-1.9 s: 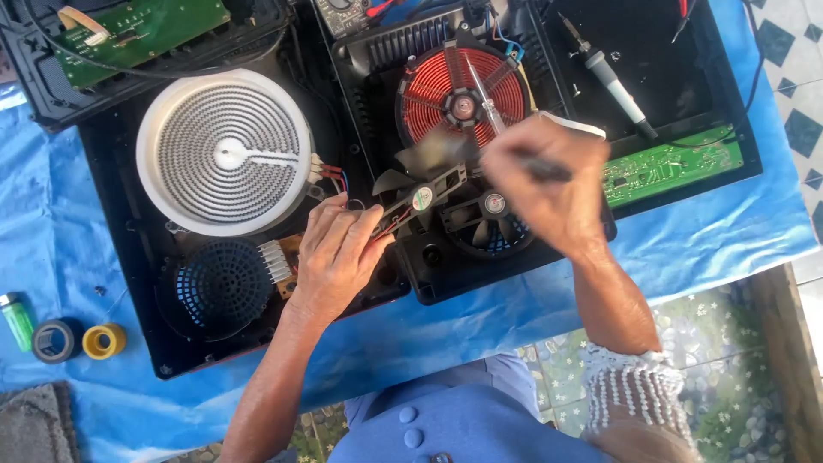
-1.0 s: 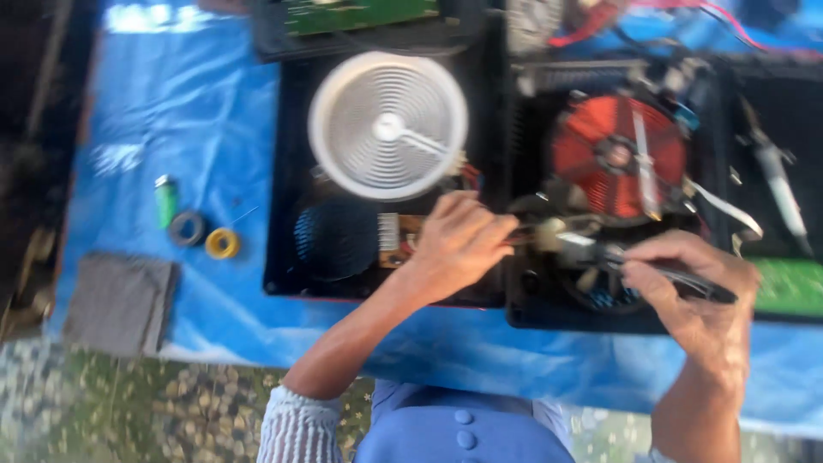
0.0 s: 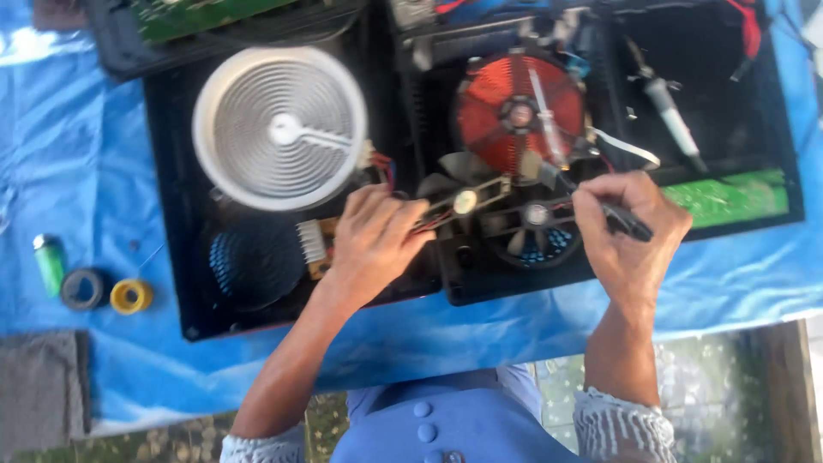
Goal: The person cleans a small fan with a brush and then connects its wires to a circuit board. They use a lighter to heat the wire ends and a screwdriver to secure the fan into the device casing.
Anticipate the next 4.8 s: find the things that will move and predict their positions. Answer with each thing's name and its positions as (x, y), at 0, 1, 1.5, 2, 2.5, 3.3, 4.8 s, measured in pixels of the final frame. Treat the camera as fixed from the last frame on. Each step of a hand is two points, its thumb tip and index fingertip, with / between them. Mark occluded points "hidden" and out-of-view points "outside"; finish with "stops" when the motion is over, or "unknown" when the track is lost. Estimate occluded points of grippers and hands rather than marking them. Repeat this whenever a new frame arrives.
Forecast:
small black cooling fan with red wire: (463, 199) (455, 183) (451, 175) (470, 193) (480, 200) (463, 191) (440, 202)
black-handled paintbrush: (576, 193) (569, 206) (604, 194) (566, 188) (531, 183) (639, 136) (498, 97)
left hand: (437, 227)/(421, 207) (426, 217)/(409, 185) (423, 208)/(403, 179) (436, 221)/(422, 192) (442, 231)/(431, 200) (431, 230)/(410, 198) (451, 149)/(434, 150)
right hand: (589, 190)/(587, 191) (563, 195)/(562, 207) (615, 188)/(605, 200) (590, 185)/(580, 188) (539, 181)/(540, 183) (648, 125)/(645, 138) (434, 147)/(447, 107)

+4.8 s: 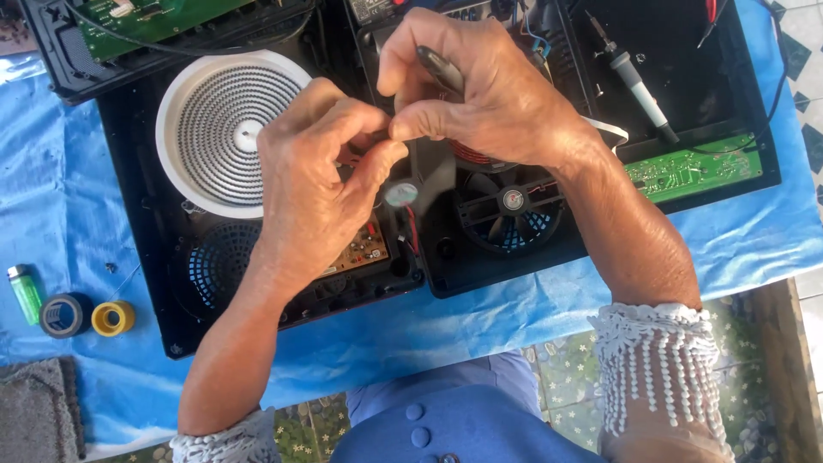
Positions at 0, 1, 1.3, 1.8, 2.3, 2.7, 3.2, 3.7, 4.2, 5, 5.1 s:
small black cooling fan with red wire: (400, 190) (389, 179) (389, 187) (380, 184) (378, 185) (396, 179) (385, 178) (365, 159) (292, 156) (323, 170) (321, 172)
black-handled paintbrush: (444, 77) (449, 153) (481, 151) (480, 151) (458, 195) (452, 144) (453, 147) (564, 130) outside (765, 209) (741, 228)
left hand: (407, 136)/(388, 138) (325, 183)/(320, 194) (328, 183)/(327, 195) (317, 188)/(322, 196) (319, 188)/(320, 199) (340, 193)/(336, 207) (328, 194)/(325, 200) (295, 183)/(283, 189) (219, 193)/(205, 197) (250, 199)/(241, 197) (247, 200)/(238, 198)
right hand: (384, 134)/(394, 92) (454, 149)/(454, 155) (481, 159)/(477, 158) (478, 138)/(483, 154) (453, 192)/(459, 209) (449, 143)/(450, 149) (439, 140)/(447, 152) (541, 116)/(534, 121) outside/(822, 110) (760, 218)/(750, 208) (761, 211)/(771, 190)

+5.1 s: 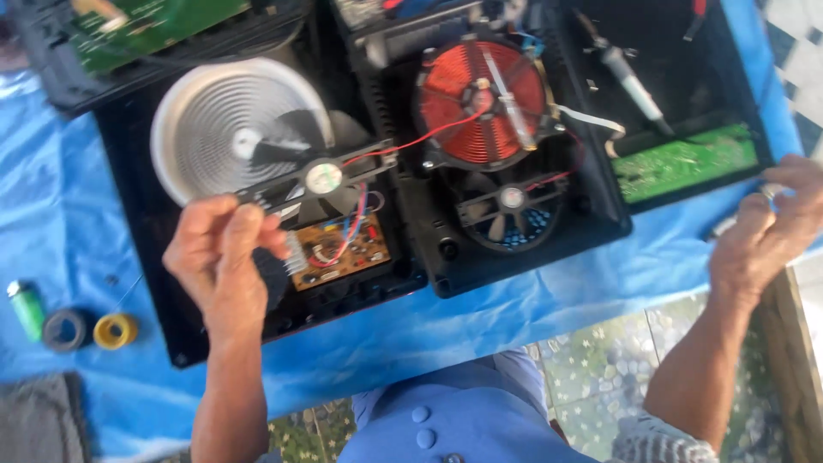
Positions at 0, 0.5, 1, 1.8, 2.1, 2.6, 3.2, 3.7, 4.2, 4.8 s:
small black cooling fan with red wire: (323, 177) (290, 214) (251, 247) (250, 212) (245, 199) (204, 234) (215, 231) (215, 290) (213, 277) (219, 277)
black-handled paintbrush: (739, 219) (665, 269) stops
left hand: (250, 207)/(241, 206) (218, 251)/(221, 257) (186, 289)/(188, 296) (150, 313)/(143, 303) (129, 328)/(129, 326) (140, 335)/(139, 329) (155, 313)/(153, 309) (154, 294)/(154, 286) (173, 283)/(161, 278) (179, 282)/(163, 267)
right hand: (758, 201)/(766, 180) (351, 225)/(321, 172) (286, 225)/(264, 212) (288, 208)/(275, 178) (276, 200)/(269, 164) (229, 234)/(236, 202) (238, 230)/(255, 206) (246, 304)/(242, 279) (242, 294)/(242, 269) (239, 303)/(244, 261)

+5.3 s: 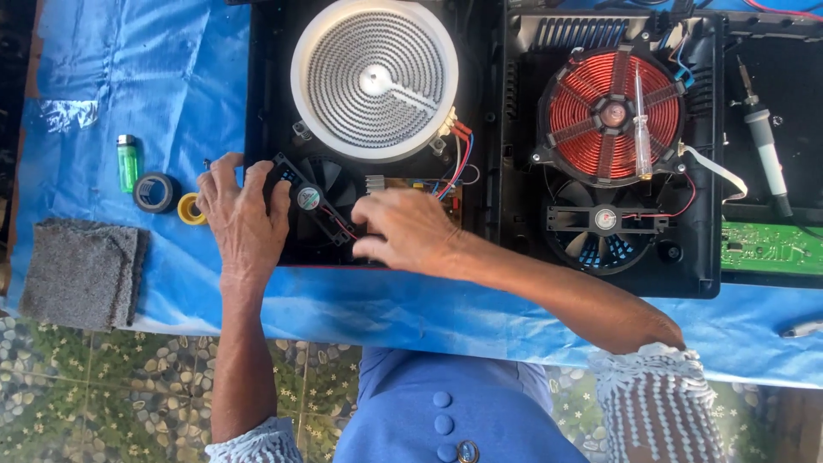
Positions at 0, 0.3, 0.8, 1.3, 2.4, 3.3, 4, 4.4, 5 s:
left hand: (284, 181)/(266, 170) (293, 186)/(265, 169) (313, 198)/(264, 159) (319, 210)/(268, 160) (317, 205)/(285, 171) (329, 207)/(304, 192) (349, 237)/(354, 223) (379, 250)/(387, 234) (386, 241)/(394, 231)
right hand: (355, 247)/(360, 223) (366, 238)/(360, 217) (370, 235)/(355, 212) (363, 239)/(346, 217) (424, 246)/(414, 236) (461, 203)/(458, 203) (478, 206)/(471, 210) (477, 210)/(475, 213) (501, 206)/(500, 202)

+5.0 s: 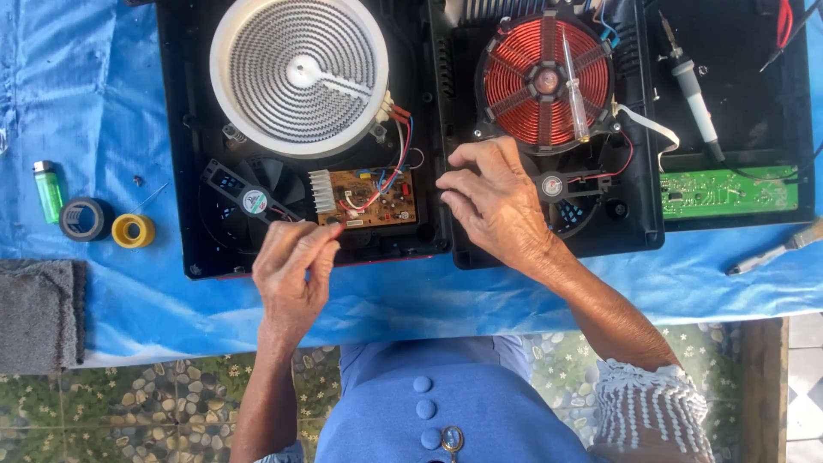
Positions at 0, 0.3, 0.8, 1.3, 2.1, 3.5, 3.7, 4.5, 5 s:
left hand: (332, 237)/(339, 225) (323, 231)/(330, 221) (367, 232)/(367, 225) (367, 225)/(368, 219) (365, 221)/(366, 217) (372, 221)/(368, 222) stops
right hand: (444, 185)/(442, 181) (455, 180)/(451, 175) (380, 210)/(383, 215) (380, 216)/(390, 215) (381, 215)/(392, 212) (385, 215)/(399, 211) (389, 216)/(400, 211) stops

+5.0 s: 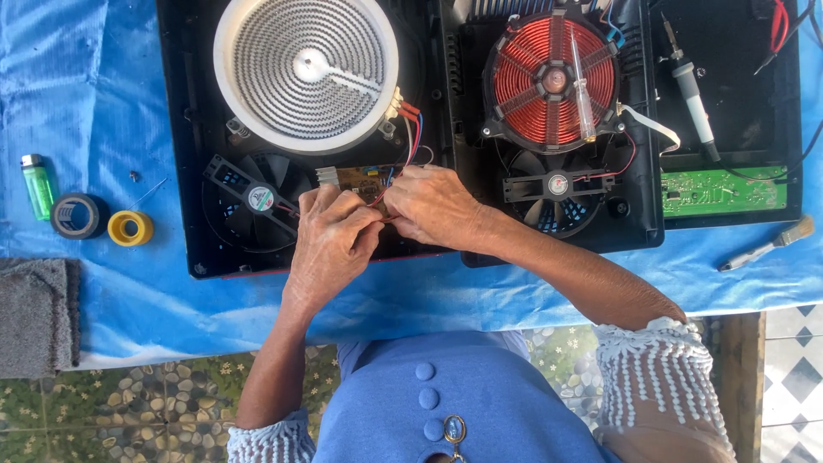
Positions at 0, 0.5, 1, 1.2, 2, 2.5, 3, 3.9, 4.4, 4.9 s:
right hand: (396, 218)/(405, 212) (395, 216)/(404, 211) (393, 212)/(400, 210) (392, 214)/(399, 208) (387, 212)/(401, 211) (391, 211)/(401, 209) (381, 211)/(395, 215) (394, 222)/(401, 214) (389, 210)/(393, 211) (395, 209)/(402, 203)

